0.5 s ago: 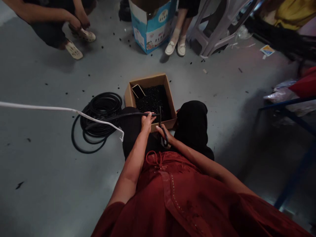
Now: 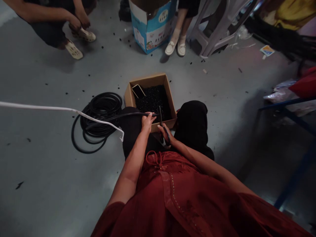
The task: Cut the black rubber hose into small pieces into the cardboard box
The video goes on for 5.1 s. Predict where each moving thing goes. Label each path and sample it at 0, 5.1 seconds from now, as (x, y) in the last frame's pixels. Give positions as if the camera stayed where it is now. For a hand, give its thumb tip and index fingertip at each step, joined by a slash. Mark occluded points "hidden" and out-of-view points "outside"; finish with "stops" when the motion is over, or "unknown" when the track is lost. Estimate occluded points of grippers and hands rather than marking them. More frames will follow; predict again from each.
black-handled scissors: (162, 127) (169, 115)
right hand: (157, 126)/(159, 127) (163, 114)/(164, 113)

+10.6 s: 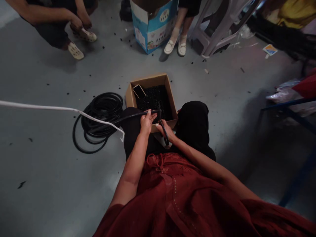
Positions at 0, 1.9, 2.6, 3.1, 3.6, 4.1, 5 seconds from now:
black-handled scissors: (161, 124) hidden (164, 111) (166, 111) (168, 119) (166, 125) (164, 126)

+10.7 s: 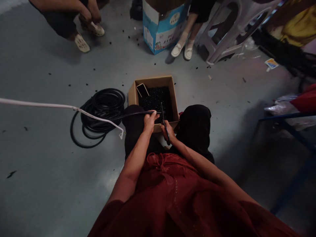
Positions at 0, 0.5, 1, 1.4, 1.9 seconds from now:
black-handled scissors: (164, 124) (164, 123) (169, 121) (169, 114) (171, 114)
right hand: (161, 125)/(161, 125) (161, 126)/(161, 125) (161, 121)/(164, 121) (161, 113)/(165, 111) (164, 112)/(166, 113)

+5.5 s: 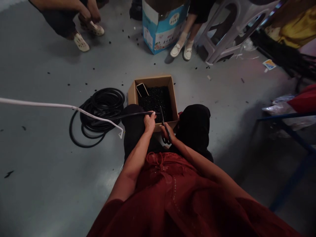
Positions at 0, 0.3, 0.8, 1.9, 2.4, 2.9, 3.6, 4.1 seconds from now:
black-handled scissors: (164, 124) (166, 127) (165, 127) (164, 124) (164, 124) (164, 123) (168, 113) hidden
right hand: (160, 125)/(161, 127) (163, 125)/(162, 129) (159, 127)/(160, 126) (157, 123)/(158, 123) (159, 123)/(160, 125) (160, 123)/(161, 126) (160, 112)/(164, 111) unknown

